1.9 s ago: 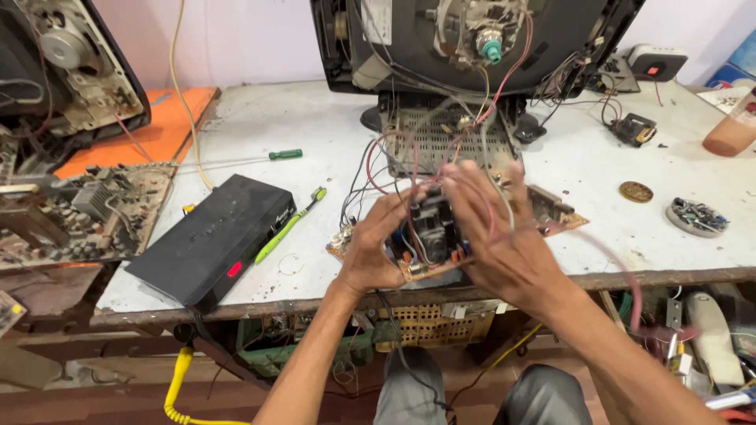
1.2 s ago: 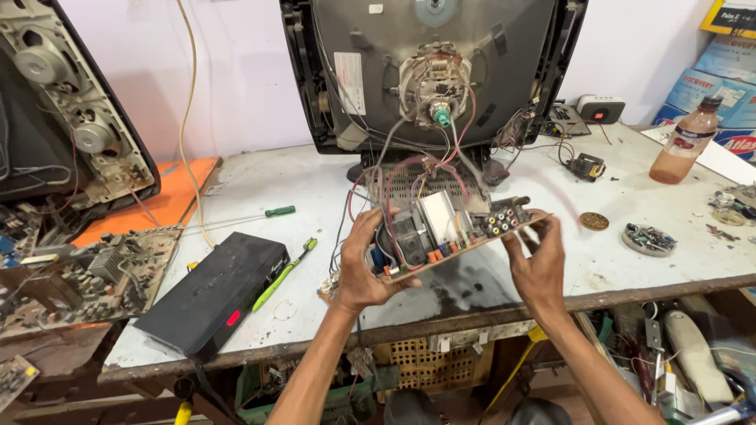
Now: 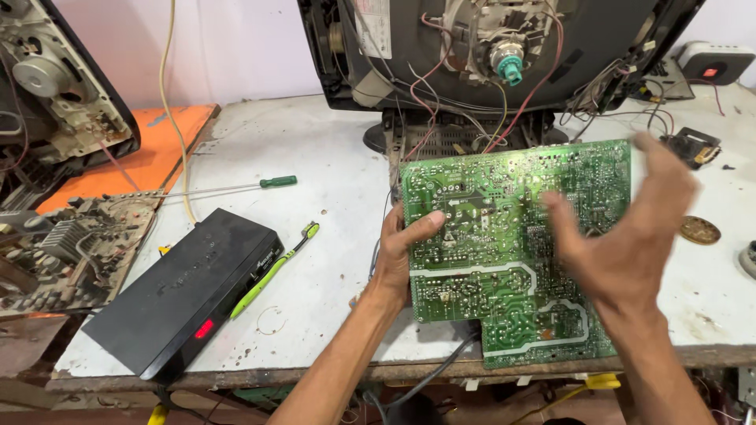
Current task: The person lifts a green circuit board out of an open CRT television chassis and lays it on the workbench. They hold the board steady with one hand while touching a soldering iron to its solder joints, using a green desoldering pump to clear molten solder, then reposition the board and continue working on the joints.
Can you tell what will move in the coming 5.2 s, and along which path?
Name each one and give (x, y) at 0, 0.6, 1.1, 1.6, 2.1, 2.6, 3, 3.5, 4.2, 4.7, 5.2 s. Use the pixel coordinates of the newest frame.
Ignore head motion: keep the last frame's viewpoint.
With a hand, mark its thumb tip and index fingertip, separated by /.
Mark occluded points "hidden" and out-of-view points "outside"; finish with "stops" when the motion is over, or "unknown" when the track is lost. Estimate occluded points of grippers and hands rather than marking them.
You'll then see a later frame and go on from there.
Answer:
green circuit board: (517, 248) (519, 249) (515, 248) (509, 248) (509, 249) (509, 248) (508, 249) (509, 249) (515, 236) (504, 230) (501, 226)
left hand: (440, 217)/(453, 198) (433, 215)/(447, 198) (430, 214)/(447, 196) (427, 210)/(448, 197) (429, 207)/(446, 200) (429, 211)/(447, 196) (420, 199)/(449, 195) (426, 196)/(446, 195) (425, 187)/(448, 192) (444, 179)/(455, 179) (446, 175)/(456, 199)
right hand: (539, 193)/(622, 136) (462, 216)/(477, 145) (458, 213)/(474, 145) (464, 199)/(459, 151) (463, 196)/(463, 155) (463, 196)/(460, 153) (463, 196)/(459, 154) (445, 200)/(465, 157) (447, 194)/(465, 154) (394, 421)/(408, 403) outside

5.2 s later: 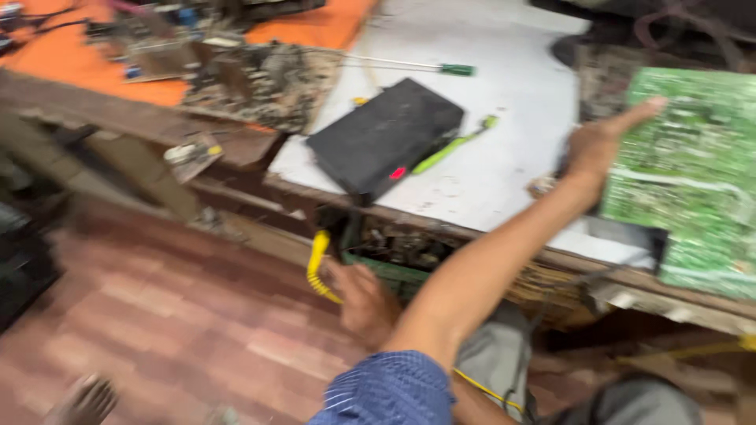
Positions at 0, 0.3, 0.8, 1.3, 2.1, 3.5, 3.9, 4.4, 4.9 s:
green circuit board: (703, 177) (708, 183) (690, 176) (675, 174) stops
yellow soldering iron: (320, 246) (320, 245) (585, 338) outside outside outside outside outside outside
left hand: (667, 103)/(646, 140) (638, 113)/(650, 125) (619, 108)/(637, 114) (614, 108)/(627, 115) (617, 106)/(629, 116) (627, 105)/(635, 115) stops
right hand: (374, 314)/(376, 306) (478, 335)/(478, 330) (670, 384)/(659, 375) outside outside outside outside outside outside

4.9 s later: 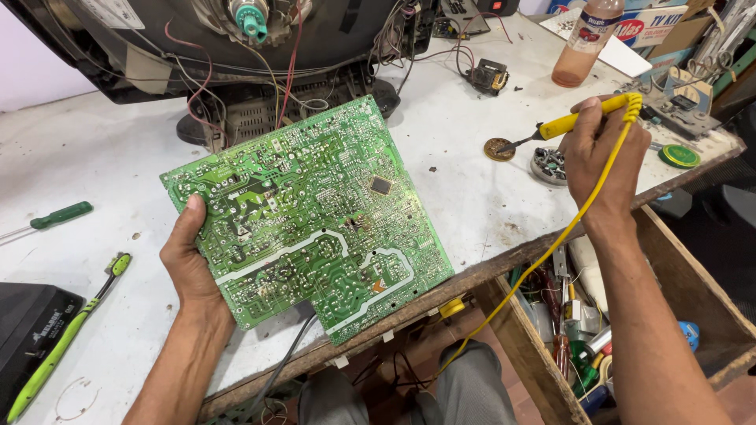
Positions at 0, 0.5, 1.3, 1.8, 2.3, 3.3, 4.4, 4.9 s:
yellow soldering iron: (565, 124) (565, 124) (580, 128) (570, 126) (570, 125) (570, 123) (642, 186) (636, 192)
right hand: (589, 99)/(574, 116) (589, 99)/(572, 119) (619, 103)/(595, 125) (602, 100)/(581, 125) (602, 100)/(579, 122) (600, 101)/(578, 123) (712, 164)/(666, 186) (700, 168)/(657, 187)

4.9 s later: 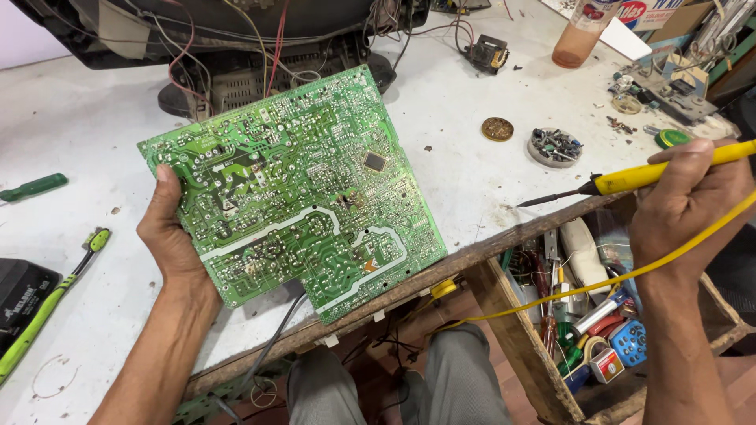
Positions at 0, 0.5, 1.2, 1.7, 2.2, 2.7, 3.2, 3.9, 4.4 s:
green circuit board: (293, 191) (298, 195) (310, 196) (312, 195) (314, 192) stops
yellow soldering iron: (635, 177) (634, 175) (376, 134) (363, 142) (358, 151) (354, 156) (354, 157) stops
left hand: (159, 166)/(212, 158) (161, 168)/(212, 161) (166, 160)/(227, 153) (179, 160)/(233, 159) (208, 174)/(241, 166) (210, 175)/(242, 168) (212, 176)/(245, 167) (211, 174)/(248, 171) (214, 175)/(248, 174)
right hand: (704, 153)/(657, 172) (686, 150)/(638, 169) (431, 113)/(398, 130) (423, 137)/(389, 140) (415, 149)/(383, 150) (411, 156)/(380, 154) (411, 159)/(379, 155) (415, 160)/(380, 161) (409, 158)/(376, 162)

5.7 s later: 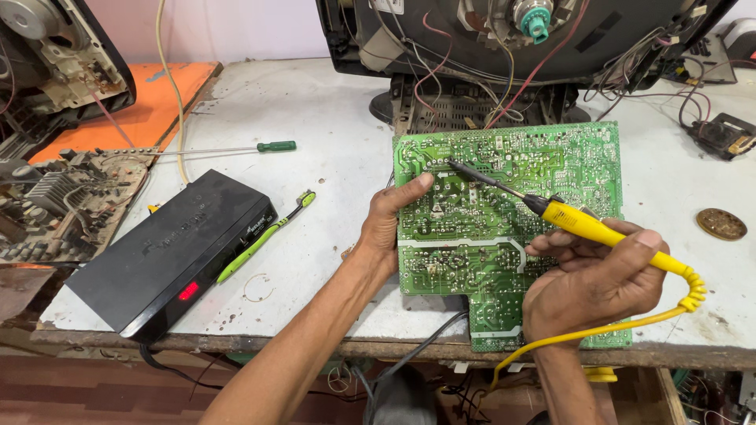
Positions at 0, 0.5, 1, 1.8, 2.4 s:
yellow soldering iron: (574, 221) (574, 221) (575, 223) (597, 253) (605, 273)
right hand: (653, 240)/(603, 230) (654, 241)/(604, 231) (655, 245)/(605, 231) (690, 286)/(624, 261) (698, 311)/(634, 286)

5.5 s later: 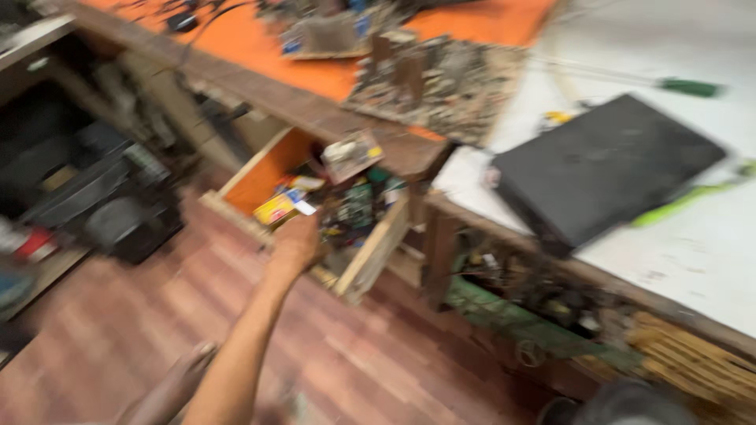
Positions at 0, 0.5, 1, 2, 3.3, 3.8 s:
wooden drawer with orange lining: (313, 213) (329, 219) (335, 208) (414, 224) (414, 224) hidden
small green solder wire spool: hidden hidden hidden (387, 322) (753, 264) (755, 241)
left hand: (308, 248)/(310, 224) (347, 202)/(343, 201) (348, 208)/(339, 209) (394, 334)/(382, 311) outside outside

